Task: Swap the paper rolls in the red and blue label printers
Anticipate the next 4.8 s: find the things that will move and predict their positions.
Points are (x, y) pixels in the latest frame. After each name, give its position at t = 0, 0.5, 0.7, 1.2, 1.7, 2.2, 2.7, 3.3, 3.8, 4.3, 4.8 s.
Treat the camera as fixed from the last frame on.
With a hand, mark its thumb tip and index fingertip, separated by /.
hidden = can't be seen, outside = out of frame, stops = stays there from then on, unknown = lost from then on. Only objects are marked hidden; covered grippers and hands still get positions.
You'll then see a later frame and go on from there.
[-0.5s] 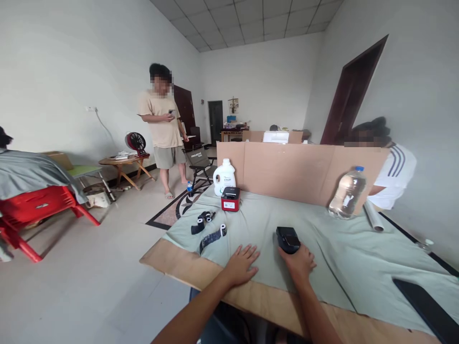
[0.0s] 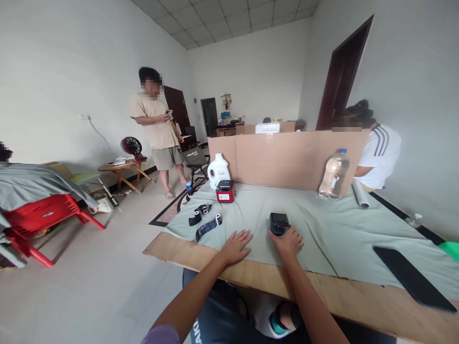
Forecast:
left hand: (250, 251)/(254, 236) (250, 250)/(253, 236) (250, 250)/(253, 236) (251, 242)/(254, 234) (269, 225)/(273, 217) (267, 231)/(270, 222) (263, 231)/(269, 222) (263, 230)/(268, 220) stops
right hand: (273, 230)/(291, 227) (272, 231)/(290, 227) (272, 231)/(289, 227) (272, 231)/(290, 225) (274, 229)/(289, 223) (273, 229)/(287, 223) (276, 234)/(285, 224) (287, 211)/(282, 211) (283, 216)/(279, 218) (284, 218)/(276, 216) (283, 220)/(278, 220)

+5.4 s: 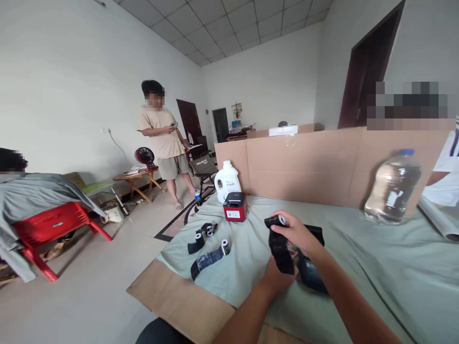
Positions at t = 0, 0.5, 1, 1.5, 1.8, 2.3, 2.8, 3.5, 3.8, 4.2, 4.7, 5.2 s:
dark blue label printer: (312, 267) (312, 267) (312, 267) (312, 267) (312, 267) (312, 267) (312, 267) (317, 272) (317, 274) (317, 269) (324, 264) (381, 239)
black paper roll with long tail: (224, 248) (224, 248) (224, 245) (285, 240) (293, 252) (317, 247) (315, 260) (317, 263) hidden hidden hidden hidden
black paper roll with white core: (276, 226) (236, 237) stops
left hand: (298, 270)/(299, 256) (298, 272)/(296, 247) (298, 269)/(296, 248) (293, 260)/(290, 243) (283, 255)/(286, 245) (305, 266)/(314, 263) (309, 270)/(317, 269) (304, 274)/(316, 273) (306, 275)/(317, 275) (307, 275)/(315, 272) (319, 280)/(319, 253) (372, 249)/(376, 230)
right hand: (271, 226)/(269, 220) (235, 236)/(233, 231) (224, 247)/(221, 244) (290, 242)/(286, 233) (303, 255)/(290, 246) (319, 249)/(313, 243) (320, 253)/(312, 248) (319, 245)/(309, 238) (318, 256)/(306, 247) (313, 260)/(314, 246) (334, 243)/(325, 243) (410, 232)/(387, 225)

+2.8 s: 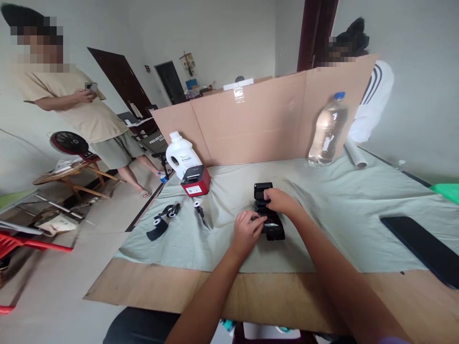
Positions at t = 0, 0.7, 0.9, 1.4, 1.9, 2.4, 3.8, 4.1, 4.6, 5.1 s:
dark blue label printer: (268, 216) (267, 220) (268, 220) (268, 217) (273, 211) (317, 179) (318, 175) stops
red label printer with black lid: (196, 181) (196, 181) (196, 181) (196, 181) (196, 181) (196, 181) (198, 178) (225, 163) (259, 200) (258, 200)
left hand: (260, 220)/(267, 217) (257, 224)/(265, 221) (258, 225)/(266, 222) (259, 225)/(265, 220) (269, 224)/(269, 204) (310, 188)/(314, 172) (188, 181)/(187, 177) (211, 169)/(211, 162) (245, 207)/(243, 197) (243, 208)/(242, 198)
right hand: (271, 204)/(265, 201) (269, 198)/(262, 193) (268, 207)/(260, 201) (265, 211)/(268, 198) (279, 193)/(274, 194) (335, 169)/(322, 166) unknown

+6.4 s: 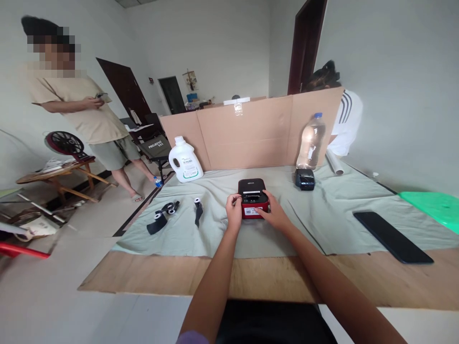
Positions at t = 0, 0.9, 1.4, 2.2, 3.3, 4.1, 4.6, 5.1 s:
right hand: (257, 209)/(262, 191) (257, 208)/(262, 191) (257, 209)/(263, 189) (256, 208)/(266, 187) (261, 190)/(256, 191) (255, 196)/(251, 197) unknown

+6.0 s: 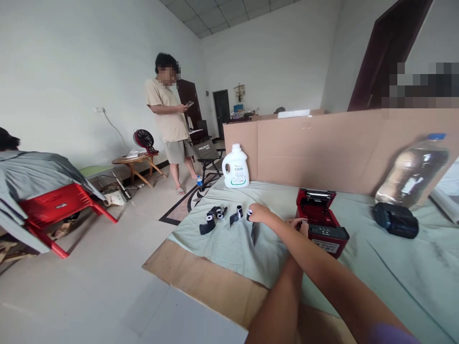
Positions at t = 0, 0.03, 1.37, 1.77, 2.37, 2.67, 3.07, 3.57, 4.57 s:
black paper roll with white core: (250, 216) (251, 216) (293, 214) (289, 216) (293, 215) (299, 217) (302, 219) (320, 210) (324, 221)
left hand: (306, 221)/(307, 221) (306, 221)/(307, 221) (292, 215)/(268, 199) unknown
right hand: (252, 220)/(250, 217) (252, 220)/(250, 216) (296, 213)/(297, 212) (291, 218)/(292, 216) (296, 215)/(294, 212) (303, 218)/(301, 216) (304, 219)/(304, 221) (320, 213)/(322, 214) (336, 195)/(331, 194)

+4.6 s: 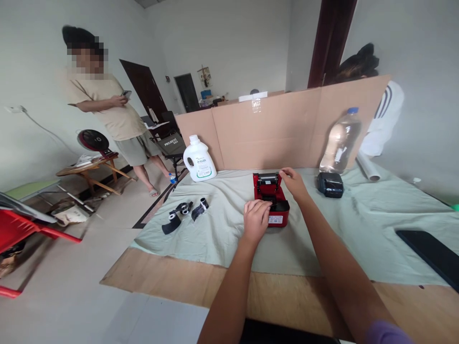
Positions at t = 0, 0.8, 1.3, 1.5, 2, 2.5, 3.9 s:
red label printer with black lid: (273, 204) (271, 206) (276, 201) (277, 198) (270, 194) (270, 199) (254, 197)
left hand: (268, 208)/(274, 204) (257, 203)/(262, 198) (255, 205)/(260, 198) (255, 205)/(257, 198) (255, 205)/(257, 207) (236, 198)/(236, 195) (254, 198)/(256, 191)
right hand: (280, 173)/(278, 173) (283, 195)/(280, 188) (285, 195)/(279, 191) (286, 194)/(280, 191) (284, 197)/(279, 190) (286, 196)/(281, 192) (266, 217)/(273, 193)

